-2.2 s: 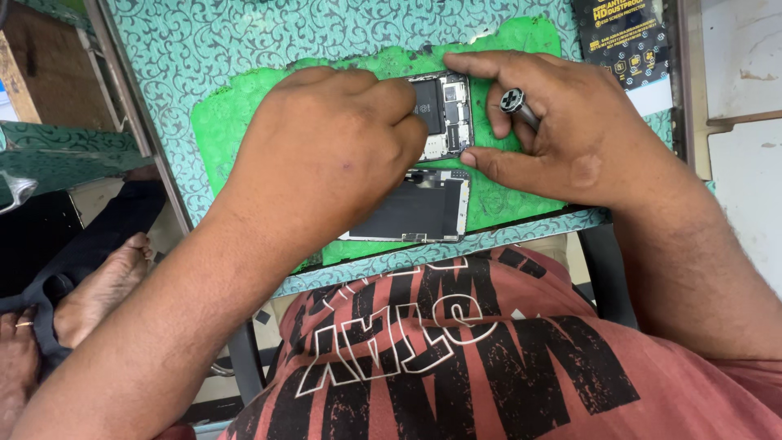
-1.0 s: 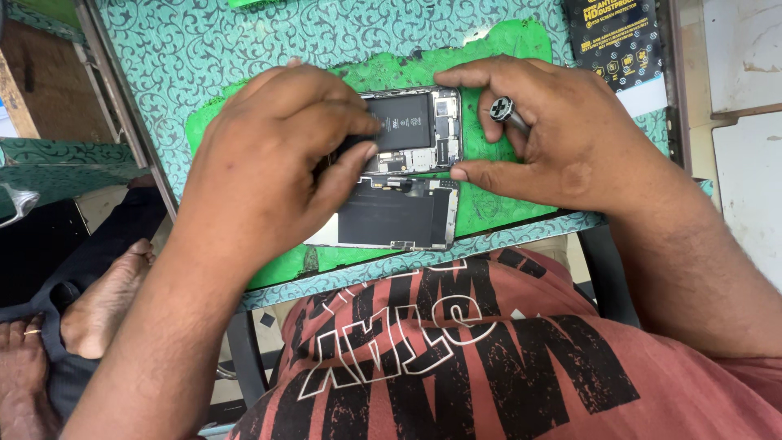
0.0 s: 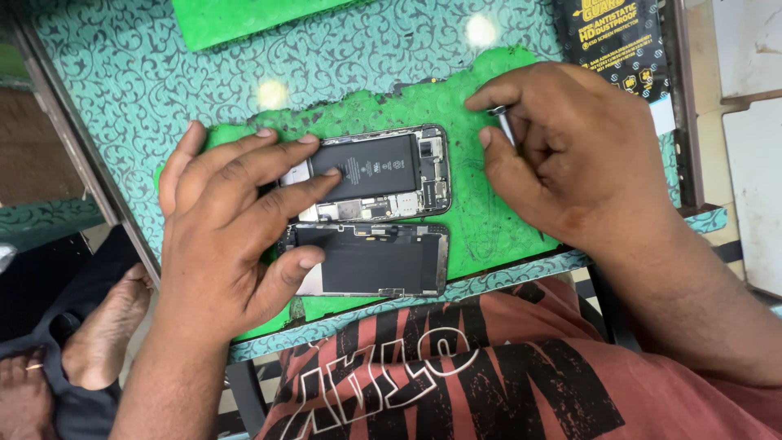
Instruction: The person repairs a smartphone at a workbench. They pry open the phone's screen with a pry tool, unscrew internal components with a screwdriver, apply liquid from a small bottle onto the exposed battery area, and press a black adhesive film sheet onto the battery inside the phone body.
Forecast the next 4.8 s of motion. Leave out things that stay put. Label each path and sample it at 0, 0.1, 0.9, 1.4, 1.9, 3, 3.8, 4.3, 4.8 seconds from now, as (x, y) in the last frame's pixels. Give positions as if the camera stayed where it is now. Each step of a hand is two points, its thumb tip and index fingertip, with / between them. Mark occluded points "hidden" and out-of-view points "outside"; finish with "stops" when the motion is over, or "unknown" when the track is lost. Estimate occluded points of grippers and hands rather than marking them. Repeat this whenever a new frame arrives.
silver precision screwdriver: (512, 141) (513, 144) (516, 150) (515, 152) (516, 188) (517, 206) stops
black patterned film sheet: (613, 34) (613, 34) (613, 34) (613, 34) (613, 34) (585, 29) (475, 63) (393, 53) (357, 65)
left hand: (330, 252)/(328, 182) (337, 248)/(337, 179) (377, 237)/(365, 177) (364, 243)/(354, 172) (293, 260)/(257, 150) (185, 313)/(130, 242) (195, 333)/(152, 254) (180, 329)/(144, 258) (236, 296)/(202, 232)
right hand: (487, 138)/(481, 107) (496, 139)/(492, 108) (522, 140)/(525, 107) (519, 144)/(529, 114) (494, 157)/(507, 136) (552, 102)/(597, 42) (399, 125)/(411, 132) (319, 162)/(317, 142) (304, 225)/(291, 202)

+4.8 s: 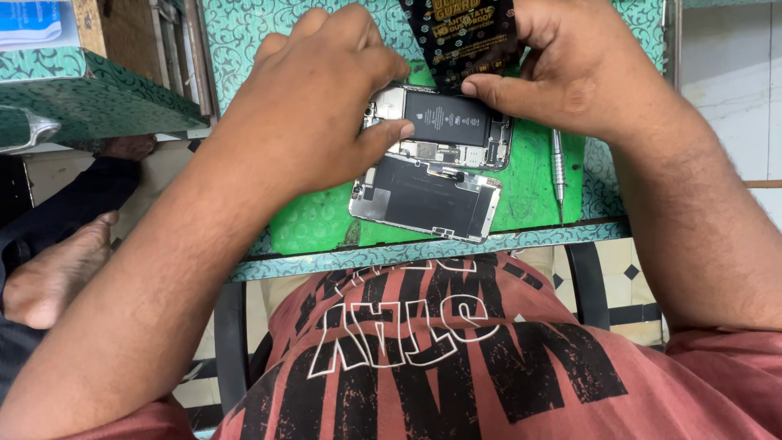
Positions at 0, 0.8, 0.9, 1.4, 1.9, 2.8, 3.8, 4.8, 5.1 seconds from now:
opened smartphone with attached screen: (434, 154) (441, 153) (441, 153) (442, 154) (463, 148) (459, 145) (445, 158) stops
black patterned film sheet: (464, 27) (493, 43) (497, 43) (500, 51) (507, 60) (492, 8) (498, 60) (549, 85) (546, 58)
left hand: (397, 139)/(398, 72) (406, 114)/(419, 69) (396, 91)/(413, 74) (392, 101)/(392, 80) (415, 102)/(419, 61) (441, 145)/(459, 97) (414, 151)/(446, 119) (409, 148)/(432, 116) (408, 143)/(429, 111)
right hand: (472, 89)/(472, 67) (508, 96)/(508, 73) (512, 98)/(513, 74) (512, 106)/(515, 78) (509, 111)/(513, 84) (506, 112)/(500, 91) (483, 145)/(486, 121) (495, 144)/(499, 123) (492, 136)/(495, 115)

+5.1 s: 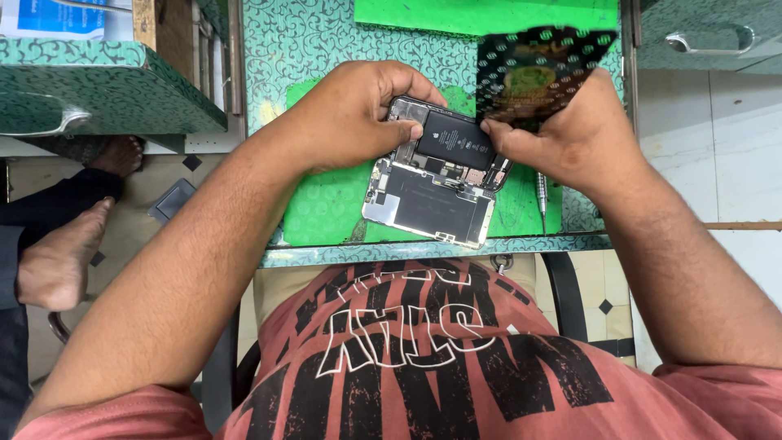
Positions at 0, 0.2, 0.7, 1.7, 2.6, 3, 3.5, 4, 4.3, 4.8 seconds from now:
black patterned film sheet: (535, 76) (527, 77) (513, 101) (513, 73) (548, 55) (566, 37) (499, 38) (467, 80) (514, 53) (568, 66)
left hand: (419, 133)/(439, 106) (417, 131)/(437, 105) (417, 128)/(438, 103) (428, 128)/(454, 96) (426, 133)/(453, 103) (420, 133)/(446, 107) (422, 131)/(443, 106) (421, 137)/(439, 108) (419, 133)/(443, 105) (405, 142)/(444, 102)
right hand: (491, 131)/(494, 113) (486, 130)/(490, 111) (481, 133)/(490, 115) (463, 119)/(472, 136) (557, 115)/(545, 21) (515, 111)/(518, 91) (471, 108)/(474, 91) (459, 114)/(467, 96) (485, 114)/(490, 102) (517, 128)/(526, 122)

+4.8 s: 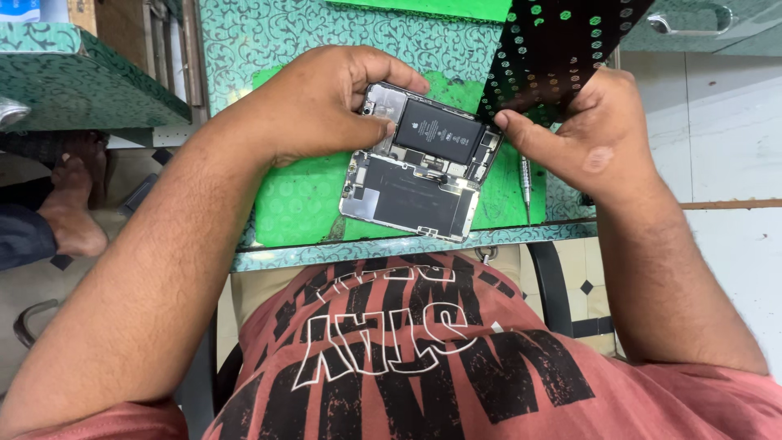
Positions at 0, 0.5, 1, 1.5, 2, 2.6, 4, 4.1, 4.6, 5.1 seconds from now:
black patterned film sheet: (556, 51) (532, 101) (520, 123) (491, 64) (485, 62) (477, 68) (481, 71) (487, 75) (463, 96) (474, 96)
right hand: (503, 118)/(512, 112) (503, 129)/(513, 106) (495, 134)/(498, 113) (481, 133)/(484, 108) (478, 128)/(480, 107) (476, 131)/(481, 107) (485, 127)/(497, 113) (489, 127)/(492, 113) (481, 132)/(487, 110) (469, 129)/(474, 111)

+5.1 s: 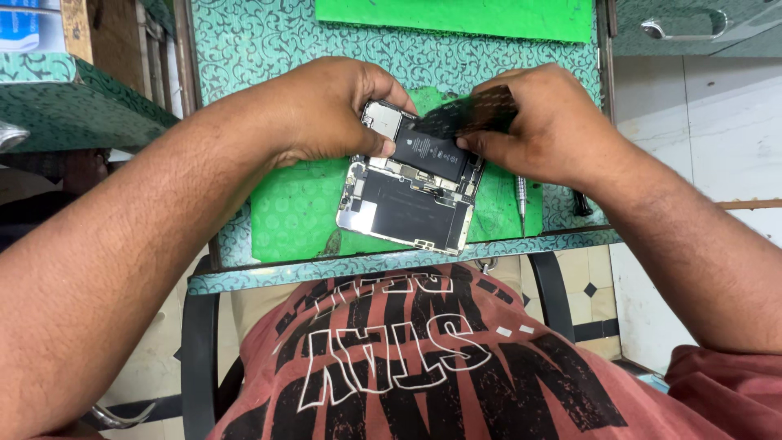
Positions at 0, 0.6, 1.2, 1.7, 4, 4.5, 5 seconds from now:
opened smartphone with attached screen: (412, 175) (410, 181) (413, 182) (411, 181) (413, 187) (407, 188) (406, 193)
black patterned film sheet: (470, 114) (438, 92) (478, 102) (474, 109) (461, 94) stops
small brown bottle with white label: hidden hidden hidden hidden hidden (548, 134) (535, 110)
left hand: (389, 158)/(411, 116) (392, 164)/(412, 128) (391, 165)/(414, 131) stops
right hand: (466, 146)/(470, 128) (450, 154)/(474, 133) (472, 155)/(479, 132) (462, 157)/(463, 135) unknown

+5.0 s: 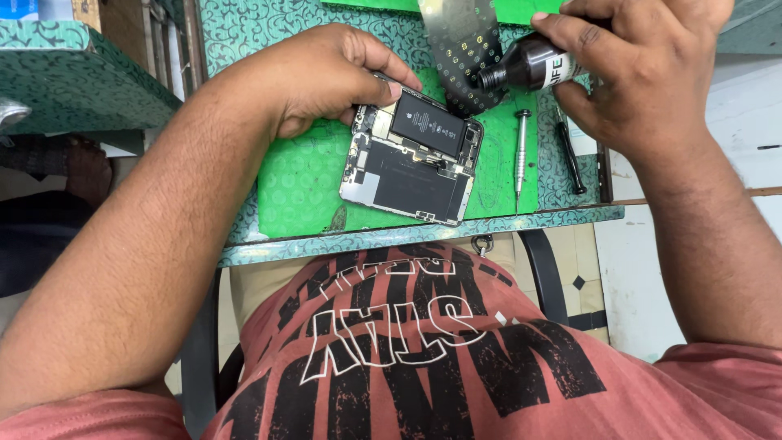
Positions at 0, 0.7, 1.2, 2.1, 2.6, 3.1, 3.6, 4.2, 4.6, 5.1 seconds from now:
small brown bottle with white label: (540, 64) (540, 52) (538, 47) (549, 34) (551, 29) (553, 23) stops
left hand: (402, 99)/(423, 91) (404, 98)/(430, 89) (405, 95)/(433, 82) (410, 90)/(436, 82) stops
right hand: (588, 81)/(558, 37) (592, 60)/(565, 12) (592, 56)/(567, 9) (603, 58)/(577, 13) (604, 61)/(577, 16) (606, 57)/(580, 10) (609, 53)/(582, 4) (611, 51)/(587, 4) (614, 47)/(590, 1) (619, 46)/outside

